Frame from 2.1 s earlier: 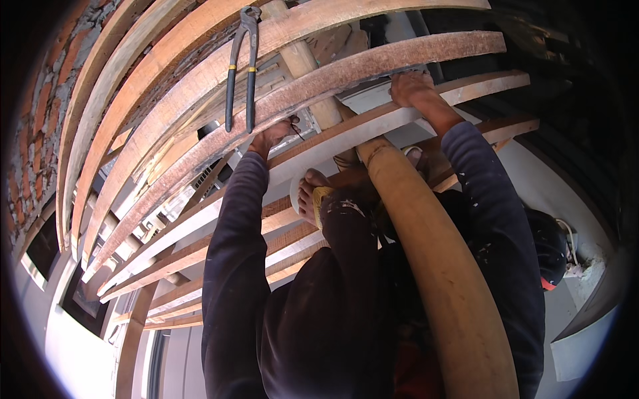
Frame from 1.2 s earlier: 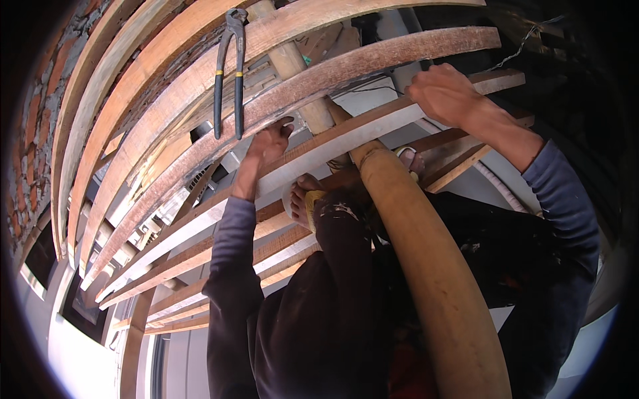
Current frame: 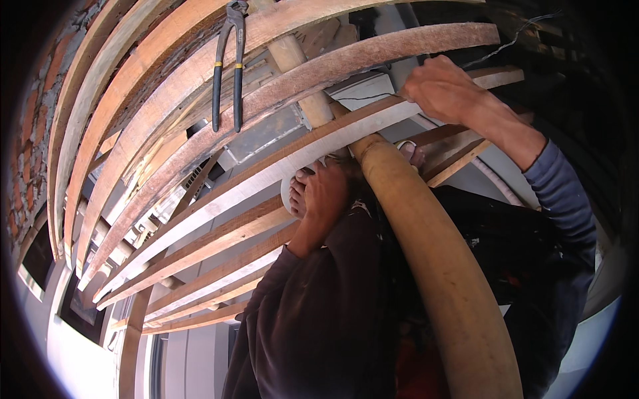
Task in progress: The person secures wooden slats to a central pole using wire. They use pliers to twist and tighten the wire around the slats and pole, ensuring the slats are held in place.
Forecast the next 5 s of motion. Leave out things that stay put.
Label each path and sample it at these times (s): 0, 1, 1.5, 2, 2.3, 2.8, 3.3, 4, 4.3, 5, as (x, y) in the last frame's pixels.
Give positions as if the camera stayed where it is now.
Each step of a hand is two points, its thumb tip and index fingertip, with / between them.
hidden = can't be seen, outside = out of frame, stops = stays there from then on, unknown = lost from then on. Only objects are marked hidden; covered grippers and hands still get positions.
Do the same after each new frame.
thin dark tie wire: (387, 95) (376, 103) (376, 104) (388, 121) (388, 117) (383, 121) (386, 123) (392, 131) (390, 116) (402, 121)
left hand: (342, 172)/(326, 170) (351, 191)/(350, 176) (359, 188)/(357, 180) (351, 179)/(342, 159) (370, 182)/(350, 144) (364, 178)/(356, 145) (372, 179)/(358, 144) (364, 114)/(376, 114) (365, 104)/(371, 99) (388, 119)/(391, 115)
right hand: (416, 92)/(422, 97) (397, 106)/(402, 109) (401, 104)/(402, 106) (443, 129)/(424, 119) (429, 154)/(414, 129) (400, 160)/(401, 146) (393, 166)/(399, 148) (392, 169)/(392, 157) stops

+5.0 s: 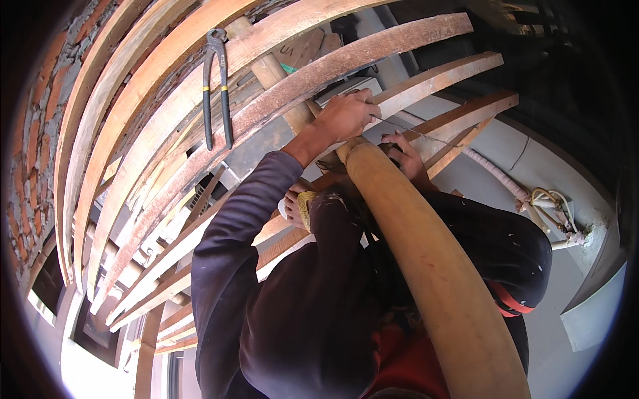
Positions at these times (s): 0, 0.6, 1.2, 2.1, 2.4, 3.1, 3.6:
thin dark tie wire: (387, 122) (397, 115) (401, 116) (397, 116) (400, 125) (394, 123) (393, 128)
left hand: (373, 121)/(376, 116) (377, 116)/(387, 109) (384, 115)/(389, 112) (386, 111)/(397, 109) (382, 123)/(390, 121) stops
right hand: (383, 166)/(385, 158) (381, 165)/(380, 153) (401, 167)/(400, 157) (400, 155)/(404, 158) (402, 153)/(404, 157) (395, 165)/(397, 157) (393, 147)/(396, 140)

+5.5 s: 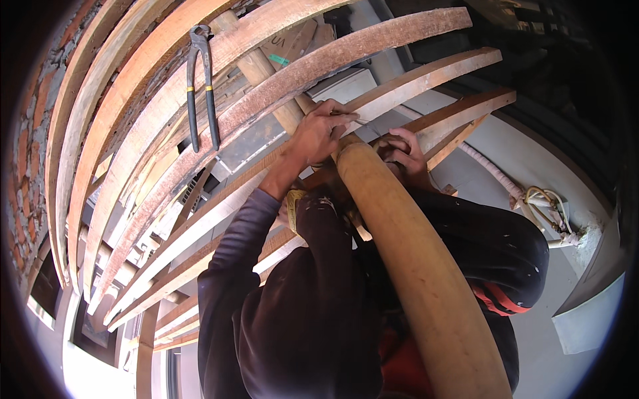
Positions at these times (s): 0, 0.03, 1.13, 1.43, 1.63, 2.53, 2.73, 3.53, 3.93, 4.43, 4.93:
left hand: (344, 127)/(356, 119) (344, 127)/(357, 120) (346, 131)/(360, 125) (350, 134)/(361, 119) (331, 197)/(339, 179) (363, 179)/(370, 175) (367, 178)/(374, 175) (370, 173)/(378, 171) (352, 189)/(352, 184) (318, 183)/(310, 188) (341, 163)/(337, 169)
right hand: (383, 164)/(386, 159) (385, 164)/(388, 159) (385, 149)/(388, 147) (384, 151)/(389, 147) (384, 150)/(390, 146) (387, 153)/(390, 150) (390, 154)/(390, 153) (388, 151)/(387, 140) (386, 150)/(387, 146) (389, 142)/(389, 139) (386, 142)/(388, 136)

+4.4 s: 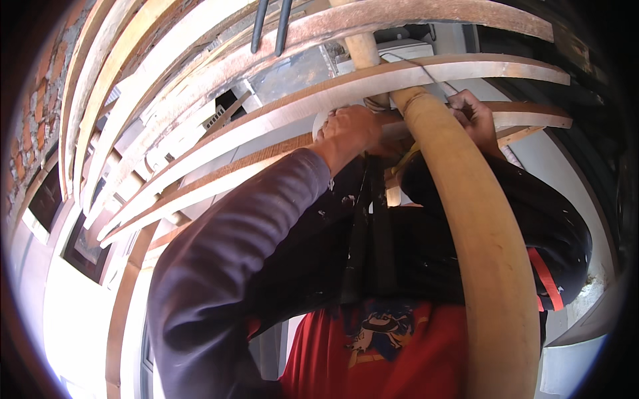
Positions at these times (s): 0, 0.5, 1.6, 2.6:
thin dark tie wire: (427, 73) (431, 75) (441, 72) (421, 74)
left hand: (370, 127)/(358, 131) (394, 116)/(388, 121) (393, 117)/(385, 128) (417, 136)/(425, 134)
right hand: (450, 110)/(451, 107) (449, 109)/(451, 104) (461, 94)/(453, 80) (447, 138)/(446, 128)

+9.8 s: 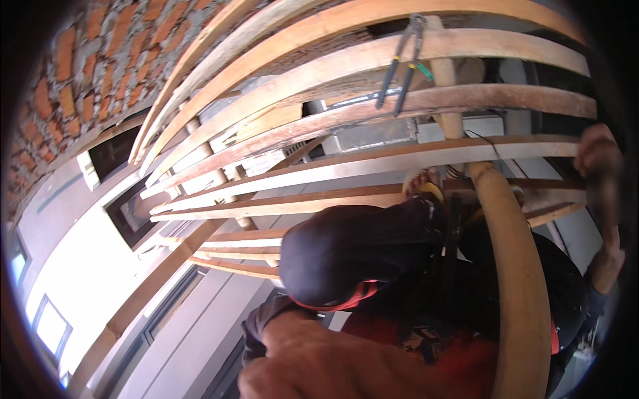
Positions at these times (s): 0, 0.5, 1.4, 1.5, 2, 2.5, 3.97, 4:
metal pincer pliers with dark and yellow handles: (406, 58) (406, 58) (393, 56) (392, 57) (561, 133) (550, 211) (515, 215) (513, 216)
thin dark tie wire: (495, 151) (495, 151) (495, 151) (495, 151) (498, 181) (499, 196) (493, 194) (493, 194)
left hand: outside/(493, 374) outside (396, 84)/(374, 68) (395, 82)/(376, 68) (536, 179)/(540, 140) (495, 180)/(492, 170) (482, 185)/(495, 180) (482, 185)/(495, 180)
right hand: (589, 175)/(573, 156) (446, 312)/(467, 265) (512, 238)/(519, 199) (529, 177)/(532, 129) (542, 137)/(532, 128) (552, 235)/(552, 219) (519, 227)/(524, 200) (518, 228)/(522, 201)

